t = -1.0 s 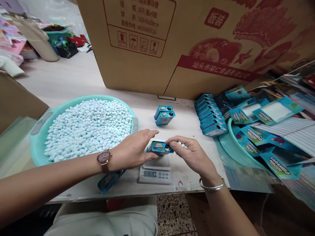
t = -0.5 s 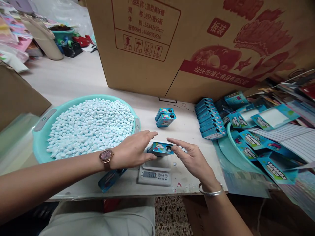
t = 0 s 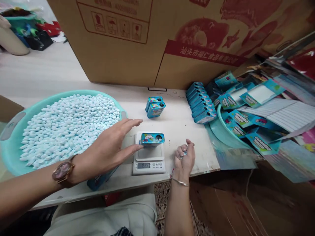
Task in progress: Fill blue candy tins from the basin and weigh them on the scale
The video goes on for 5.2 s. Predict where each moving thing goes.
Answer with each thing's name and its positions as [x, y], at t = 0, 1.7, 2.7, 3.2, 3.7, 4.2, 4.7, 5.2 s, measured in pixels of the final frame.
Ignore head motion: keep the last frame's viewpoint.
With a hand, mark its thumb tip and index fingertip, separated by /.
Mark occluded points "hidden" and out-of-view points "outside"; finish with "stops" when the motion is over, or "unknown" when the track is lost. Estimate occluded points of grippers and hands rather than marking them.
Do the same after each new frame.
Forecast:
blue candy tin: [152, 139] [152, 139] [158, 111] [154, 108] stops
blue candy tin: [101, 179] [101, 179] [101, 179] [101, 179] [110, 171] [143, 151] [154, 138] [154, 138]
handful of pale blue candies: [184, 152] [187, 164] [185, 156] [191, 160] [182, 163] [185, 156] [186, 145] [186, 135]
left hand: [141, 145]/[143, 122] [185, 161]/[193, 143] [155, 115]/[158, 97] [148, 156]/[153, 121] [105, 181]/[124, 166] [133, 152]/[152, 130] [152, 147]/[143, 97] [138, 156]/[133, 126]
right hand: [194, 141]/[190, 138] [188, 153]/[188, 153] [189, 147]/[188, 146] [195, 150]/[196, 149] [186, 153]/[187, 152] [192, 146]/[190, 146] [193, 134]/[190, 134] [193, 122]/[188, 125]

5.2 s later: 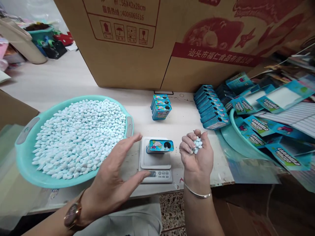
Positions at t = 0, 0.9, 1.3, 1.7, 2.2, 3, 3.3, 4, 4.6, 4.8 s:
blue candy tin: [160, 146] [164, 146] [160, 148] [160, 148] [162, 147] [181, 145] [161, 149] [161, 150] [168, 116] [165, 116]
handful of pale blue candies: [197, 145] [185, 136] [208, 144] [200, 143] [202, 143] [193, 151] [199, 156] [204, 163] stops
left hand: [144, 168]/[140, 136] [169, 151]/[168, 141] [152, 158]/[150, 133] [151, 160]/[153, 137] [160, 154]/[162, 136] [175, 150]/[179, 146] [162, 154]/[161, 143] [162, 159]/[166, 125] [167, 120]/[170, 113] [164, 118]/[170, 103]
right hand: [205, 131]/[199, 134] [198, 122]/[186, 128] [217, 128]/[210, 136] [210, 127]/[202, 134] [213, 130]/[202, 136] [200, 142]/[198, 142] [204, 145]/[203, 147] [206, 154]/[206, 157] [204, 154]/[206, 156] [203, 154]/[206, 158]

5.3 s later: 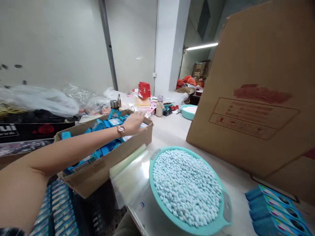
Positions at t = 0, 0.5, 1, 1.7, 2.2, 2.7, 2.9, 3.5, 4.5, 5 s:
blue candy tin: hidden hidden [111, 117] [145, 183] [162, 211] [172, 207] [168, 207] [170, 168] [159, 174] [133, 152]
blue candy tin: hidden hidden [127, 121] [197, 162] [178, 211] [157, 187] [155, 188] [158, 187] [151, 190] [124, 164]
left hand: [148, 125]/[148, 112] [122, 121]/[122, 118] [110, 118]/[113, 112] [140, 175]/[146, 172] [168, 190]/[175, 185] [158, 182]/[161, 174] [154, 174]/[156, 169] [147, 183]/[153, 166] unknown

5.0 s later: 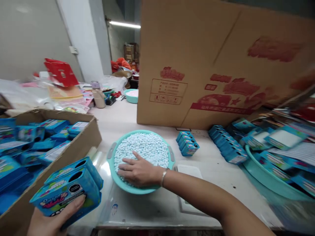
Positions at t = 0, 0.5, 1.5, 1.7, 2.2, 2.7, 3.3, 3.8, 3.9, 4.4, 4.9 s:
blue candy tin: [76, 170] [124, 150] [138, 150] [135, 148] [134, 145] [136, 144] [137, 141] [136, 144] [134, 144] [139, 146] [135, 139]
blue candy tin: [66, 195] [123, 159] [137, 157] [134, 155] [134, 152] [135, 151] [136, 147] [135, 150] [133, 151] [139, 154] [134, 146]
left hand: [79, 202]/[79, 193] [119, 163]/[126, 145] [139, 161]/[135, 143] [139, 157]/[128, 141] [137, 157]/[130, 139] [138, 156]/[133, 140] [136, 157]/[134, 141] [136, 157]/[133, 142] [133, 157]/[131, 142] [135, 159]/[137, 146] [140, 150]/[130, 137]
right hand: [126, 180]/[120, 174] [137, 152]/[138, 148] [148, 138]/[145, 139] [146, 132]/[144, 135] [139, 134]/[138, 136] [139, 135]/[138, 136] [137, 136]/[136, 138] [137, 135]/[136, 139] [140, 132]/[138, 135] [139, 136]/[137, 143] [136, 130]/[134, 133]

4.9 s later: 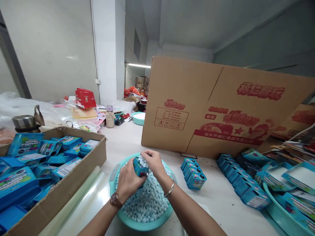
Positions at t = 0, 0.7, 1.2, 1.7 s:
right hand: [142, 154]/[141, 156] [141, 155]/[138, 158] [140, 155]/[138, 163] [141, 151]/[137, 155]

